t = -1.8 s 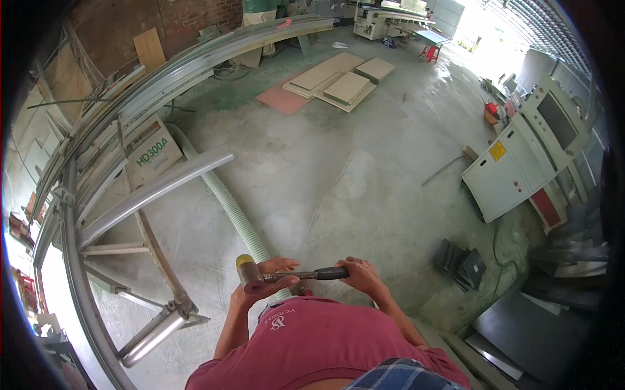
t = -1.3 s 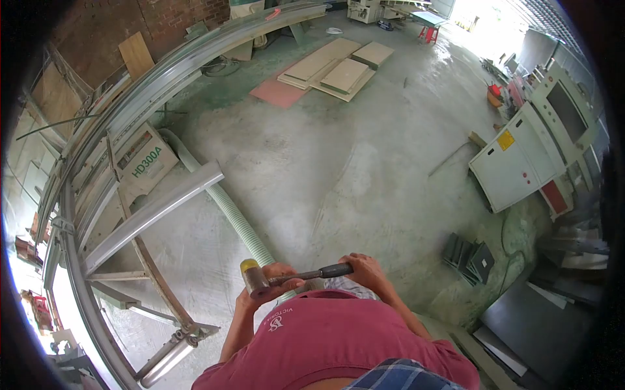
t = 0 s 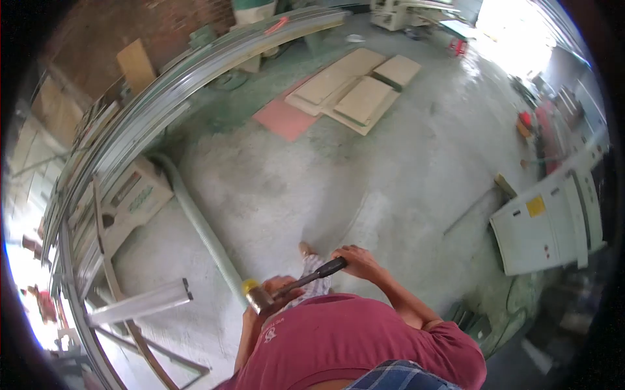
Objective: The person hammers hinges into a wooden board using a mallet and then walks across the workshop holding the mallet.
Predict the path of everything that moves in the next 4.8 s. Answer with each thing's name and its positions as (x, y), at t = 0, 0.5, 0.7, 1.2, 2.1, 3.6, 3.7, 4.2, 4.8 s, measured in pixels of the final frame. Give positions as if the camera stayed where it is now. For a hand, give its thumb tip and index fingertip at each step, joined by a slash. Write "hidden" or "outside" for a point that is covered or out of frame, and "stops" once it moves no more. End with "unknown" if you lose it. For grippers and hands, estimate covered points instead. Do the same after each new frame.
yellow-tipped mallet with black grip: (295, 284) (275, 197) (264, 183) (278, 140) (350, 79) (321, 55) stops
left hand: (302, 287)/(297, 285) (272, 185)/(267, 194) (262, 172)/(260, 178) (285, 123)/(280, 118) (356, 60)/(353, 63) (323, 31)/(318, 38) (322, 34)/(318, 42) (321, 42)/(322, 50) (320, 46)/(322, 51)
right hand: (341, 264)/(336, 258) (313, 190)/(308, 183) (298, 170)/(293, 164) (311, 134)/(305, 130) (362, 84)/(358, 82) (311, 61)/(306, 61) (313, 61)/(307, 60) (320, 57)/(315, 56) (340, 59)/(335, 58)

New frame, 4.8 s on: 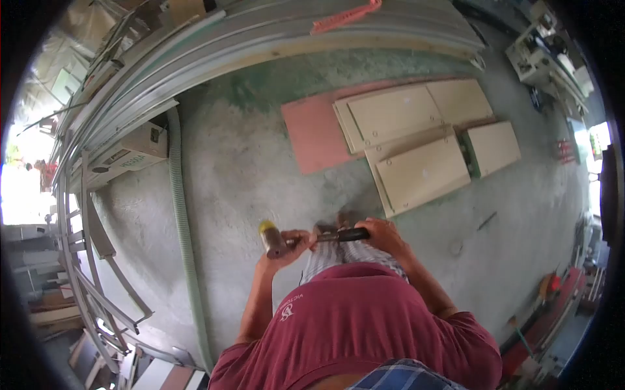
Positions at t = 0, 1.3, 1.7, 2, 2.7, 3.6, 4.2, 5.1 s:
yellow-tipped mallet with black grip: (314, 238) (529, 209) (554, 180) (563, 175) (576, 159) (583, 137) (579, 115) (575, 108)
left hand: (314, 238)/(315, 244) (539, 206)/(534, 211) (564, 179)/(560, 179) (569, 172)/(565, 174) (579, 156)/(578, 158) (586, 135)/(584, 136) (580, 112)/(580, 114) (566, 102)/(564, 102)
right hand: (361, 238)/(358, 228) (529, 227)/(529, 223) (551, 202)/(551, 198) (562, 193)/(561, 189) (578, 173)/(576, 173) (583, 148)/(582, 147) (582, 124)/(580, 124) (576, 112)/(576, 114)

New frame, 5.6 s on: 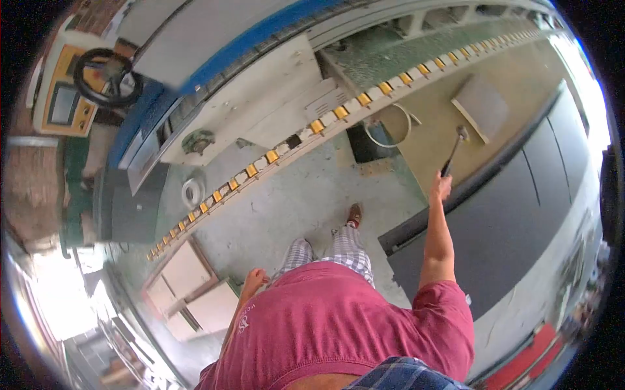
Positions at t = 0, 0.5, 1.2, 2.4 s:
left hand: (264, 270)/(265, 274) (268, 297)/(269, 300) (257, 321)/(263, 323) (215, 312)/(220, 311)
right hand: (439, 171)/(444, 177) (432, 170)/(441, 173) (377, 174)/(389, 170) (75, 310)/(77, 313)

